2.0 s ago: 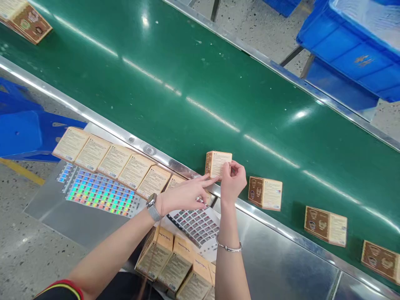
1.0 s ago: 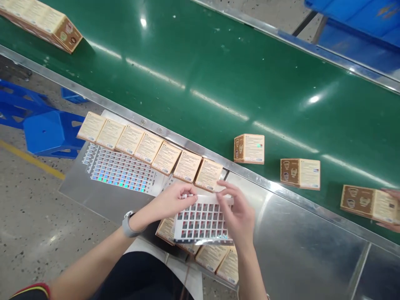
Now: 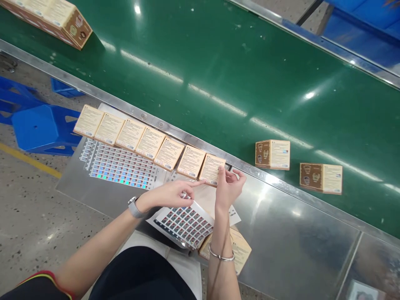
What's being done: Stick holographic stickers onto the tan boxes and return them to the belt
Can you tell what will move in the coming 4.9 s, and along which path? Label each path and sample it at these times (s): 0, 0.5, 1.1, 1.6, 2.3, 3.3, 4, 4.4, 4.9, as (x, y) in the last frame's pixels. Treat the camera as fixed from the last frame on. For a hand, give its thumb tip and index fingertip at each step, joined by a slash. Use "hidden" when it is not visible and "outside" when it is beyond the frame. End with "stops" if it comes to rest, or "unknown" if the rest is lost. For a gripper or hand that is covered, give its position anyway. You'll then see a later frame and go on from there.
holographic sticker sheet: (184, 225) (198, 236) (176, 208) (172, 204) (168, 200) (137, 198) (142, 196) (131, 202) (123, 185)
left hand: (193, 203)/(188, 210) (200, 212)/(195, 211) (180, 190)/(175, 191) (177, 187)/(174, 188) (174, 179)/(173, 185) (147, 173)/(138, 182) (154, 173)/(145, 182) (133, 175)/(137, 187) (124, 166)/(124, 177)
right hand: (222, 167)/(231, 171) (210, 215)/(203, 211) (205, 171)/(203, 173) (199, 160)/(201, 165) (177, 178)/(177, 174) (177, 156)/(180, 160) (182, 152)/(190, 159) (139, 178)/(135, 174) (135, 165)/(137, 167)

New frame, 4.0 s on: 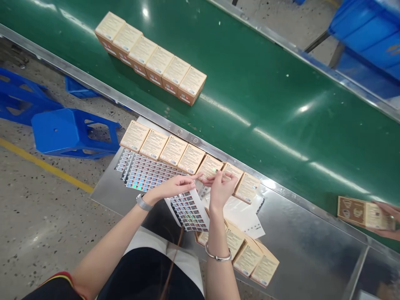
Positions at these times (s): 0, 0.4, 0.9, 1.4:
holographic sticker sheet: (188, 209) (187, 217) (173, 198) (168, 196)
left hand: (199, 187)/(187, 194) (187, 191)/(187, 201) (172, 180)/(171, 190) (175, 186)/(165, 191)
right hand: (219, 167)/(224, 173) (193, 194)/(188, 190) (188, 181)/(187, 182) (198, 160)/(199, 167)

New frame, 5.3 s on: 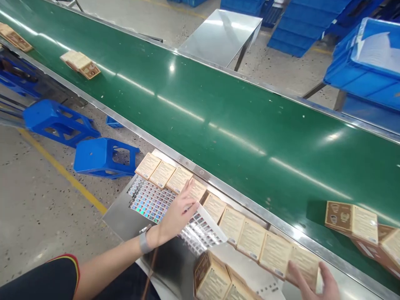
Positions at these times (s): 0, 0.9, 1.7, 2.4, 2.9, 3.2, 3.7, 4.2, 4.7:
holographic sticker sheet: (202, 231) (177, 266) (178, 266) (183, 271) (183, 259) (191, 252) (190, 267) (189, 266) (197, 264)
left hand: (200, 202)/(191, 216) (180, 237)/(174, 241) (177, 237)/(169, 246) (182, 244)/(177, 253) (186, 240)/(166, 243) (184, 231)/(176, 237) (194, 243)/(186, 247) (194, 240)/(185, 242) (197, 240)/(184, 243)
right hand: (292, 260)/(310, 253) (186, 243)/(184, 244) (179, 248)/(180, 252) (186, 244)/(182, 254) (195, 239)/(190, 237) (204, 234)/(200, 235) (222, 214)/(221, 219) (219, 210)/(223, 218) (207, 235)/(205, 231)

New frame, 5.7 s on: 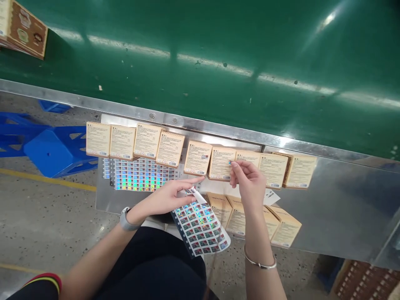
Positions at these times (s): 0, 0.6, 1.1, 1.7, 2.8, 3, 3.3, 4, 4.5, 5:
holographic sticker sheet: (200, 227) (195, 228) (191, 229) (212, 230) (209, 214) (218, 209) (231, 223) (251, 232) (247, 240) (240, 227)
left hand: (197, 200)/(199, 205) (192, 201)/(194, 207) (188, 207)/(183, 216) (204, 205)/(201, 206) (200, 193)/(193, 193) (205, 198)/(199, 196) (227, 205)/(227, 208) (252, 210)/(244, 220) (239, 204)/(228, 214) (234, 202)/(225, 210)
right hand: (233, 162)/(232, 165) (228, 160)/(241, 154) (194, 200)/(190, 194) (264, 173)/(261, 176) (262, 162)/(262, 164) (234, 198)/(232, 186) (245, 211)/(242, 215) (263, 213)/(256, 212) (296, 176)/(289, 176) (282, 168)/(276, 171)

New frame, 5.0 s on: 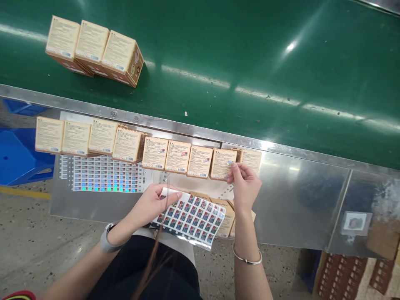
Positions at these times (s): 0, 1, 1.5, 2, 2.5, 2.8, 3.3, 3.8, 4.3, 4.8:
holographic sticker sheet: (189, 217) (194, 213) (192, 211) (192, 212) (190, 214) (180, 206) (148, 204) (165, 164) (181, 160) (180, 162)
tan box: (123, 58) (123, 58) (123, 58) (123, 58) (123, 58) (123, 58) (123, 58) (123, 58) (123, 58) (250, 49)
left hand: (183, 194)/(180, 203) (191, 194)/(188, 202) (187, 189)/(180, 198) (186, 191)/(180, 200) (186, 192)/(179, 199) (167, 180)/(166, 185) (148, 184)/(156, 178) (160, 142)/(164, 150) (174, 144)/(175, 155) (175, 147)/(176, 157)
right hand: (232, 162)/(231, 166) (206, 195)/(200, 197) (265, 168)/(262, 172) (260, 163)/(257, 167) (254, 161)/(261, 161) (244, 163)/(237, 153) (172, 172)/(163, 174) (243, 84)/(240, 93) (248, 87)/(246, 94) (257, 90)/(261, 93)

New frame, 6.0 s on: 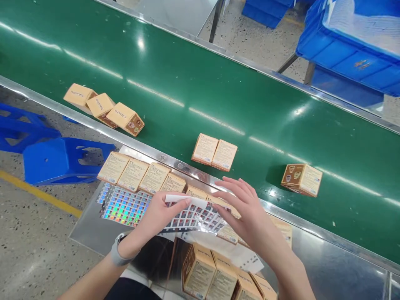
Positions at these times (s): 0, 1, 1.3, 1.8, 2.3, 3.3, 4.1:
holographic sticker sheet: (193, 216) (207, 217) (227, 227) (236, 210) (247, 209) (260, 212) (265, 214)
left hand: (192, 200)/(193, 203) (206, 191)/(203, 201) (234, 199)/(227, 208) (245, 189)/(245, 193) (256, 191)/(250, 198) (270, 193)/(258, 200) (281, 198)/(277, 207)
right hand: (216, 205)/(212, 199) (222, 205)/(214, 204) (270, 173)/(264, 177) (272, 169)/(268, 171) (287, 175)/(290, 173) (292, 207)/(286, 207) (298, 182)/(297, 187)

